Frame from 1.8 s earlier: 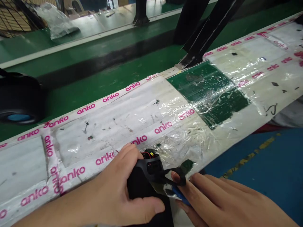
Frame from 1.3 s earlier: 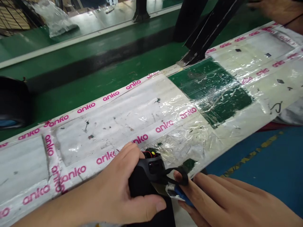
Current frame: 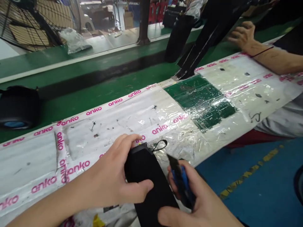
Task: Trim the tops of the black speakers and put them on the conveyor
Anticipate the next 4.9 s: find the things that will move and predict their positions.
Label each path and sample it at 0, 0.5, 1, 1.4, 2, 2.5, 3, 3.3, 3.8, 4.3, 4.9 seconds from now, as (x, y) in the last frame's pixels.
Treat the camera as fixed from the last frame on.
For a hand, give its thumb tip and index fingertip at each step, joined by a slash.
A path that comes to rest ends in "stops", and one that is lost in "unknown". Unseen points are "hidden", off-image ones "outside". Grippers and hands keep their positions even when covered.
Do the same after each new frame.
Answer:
black speaker with strap: (149, 186) (163, 181) (139, 191) (140, 187) (140, 187) (140, 187) (140, 187) stops
blue utility knife: (181, 182) (201, 173) (180, 179) (170, 174) (172, 179) (172, 179) (172, 181) (172, 181) (172, 182) (171, 182) (174, 181)
left hand: (149, 180)/(142, 145) (159, 182)/(148, 144) (147, 202)/(145, 162) (148, 203)/(146, 160) (149, 202)/(147, 161) (148, 201)/(146, 162) (149, 201)/(146, 162) (148, 202)/(146, 161) (148, 202)/(145, 162) (149, 201)/(145, 162) (148, 202)/(144, 166)
right hand: (163, 199)/(166, 167) (188, 176)/(186, 166) (179, 179)/(169, 168) (181, 175)/(165, 165) (187, 181)/(168, 167) (188, 184)/(167, 167) (189, 188)/(168, 168) (189, 187)/(168, 168) (188, 188)/(168, 170) (184, 187)/(168, 170) (191, 190)/(173, 175)

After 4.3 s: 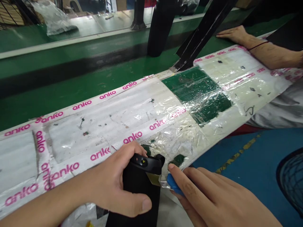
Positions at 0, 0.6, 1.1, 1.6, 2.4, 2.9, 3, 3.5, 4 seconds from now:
black speaker with strap: (137, 191) (140, 190) (144, 199) (144, 198) (162, 187) (139, 189) (139, 187) (139, 184) (139, 184)
blue utility knife: (172, 183) (174, 180) (178, 174) (208, 192) (198, 178) (175, 177) (171, 176) (168, 177) hidden
left hand: (148, 208)/(142, 163) (147, 209)/(142, 167) (159, 196)/(142, 171) (155, 185)/(138, 165) (157, 188)/(145, 153) (147, 201)/(135, 162) (146, 200)/(134, 162) (147, 200)/(135, 160) (148, 201)/(142, 162)
right hand: (186, 188)/(169, 169) (192, 189)/(173, 174) (190, 182)/(185, 188) (167, 210)/(170, 180) (187, 185)/(180, 165) unknown

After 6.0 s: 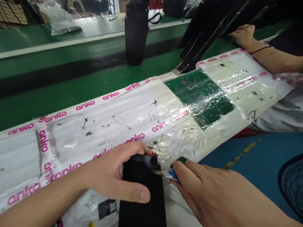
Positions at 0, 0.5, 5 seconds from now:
black speaker with strap: (143, 189) (148, 202) (17, 88)
black speaker with strap: (136, 35) (136, 35) (120, 184)
blue utility knife: (173, 173) (171, 166) hidden
left hand: (150, 204)/(149, 165) (156, 194)/(152, 164) (104, 196)/(121, 154)
right hand: (173, 175)/(173, 169) (175, 169)/(173, 172) unknown

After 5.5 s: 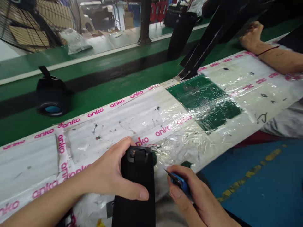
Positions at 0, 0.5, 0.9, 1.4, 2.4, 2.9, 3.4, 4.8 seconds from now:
black speaker with strap: (135, 187) (142, 191) (142, 190) (140, 191) (142, 195) (146, 213) (143, 195) (140, 191)
blue utility knife: (180, 183) (171, 189) (166, 191) (171, 184) (171, 179) (183, 193) (210, 196) (189, 189)
left hand: (148, 198)/(133, 158) (143, 217)/(143, 168) (146, 216)/(142, 168) (143, 216)/(144, 165) (151, 207)/(145, 166) (154, 223)/(147, 174) (149, 204)/(144, 163) (153, 201)/(151, 168)
right hand: (174, 185)/(168, 168) (171, 191)/(162, 174) (177, 194)/(163, 176) (186, 186)/(166, 171) (195, 196)/(176, 185) (225, 223)/(202, 217) (192, 197)/(188, 188) (186, 186)/(173, 172)

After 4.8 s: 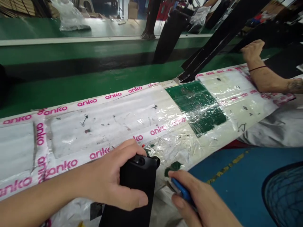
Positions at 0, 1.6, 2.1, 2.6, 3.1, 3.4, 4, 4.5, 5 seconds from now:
black speaker with strap: (133, 191) (138, 197) (138, 195) (138, 190) (140, 190) (140, 194) (157, 199) (152, 203) (139, 192)
blue utility knife: (181, 190) (204, 188) (169, 176) (168, 174) (169, 172) (175, 169) (197, 187) (188, 198) (170, 184)
left hand: (145, 202)/(145, 167) (151, 187)/(139, 168) (150, 188)/(142, 167) (148, 189)/(141, 167) (154, 193)/(143, 173) (151, 192)/(140, 169) (148, 192)/(142, 153) (160, 214)/(147, 166) (148, 190)/(138, 161)
right hand: (179, 187)/(167, 172) (187, 203)/(182, 182) (172, 180)/(167, 170) (174, 175)/(168, 175) (187, 180)/(177, 185) (178, 169)/(182, 178) (172, 198)/(179, 173) (179, 203)/(172, 176) (174, 189)/(162, 169)

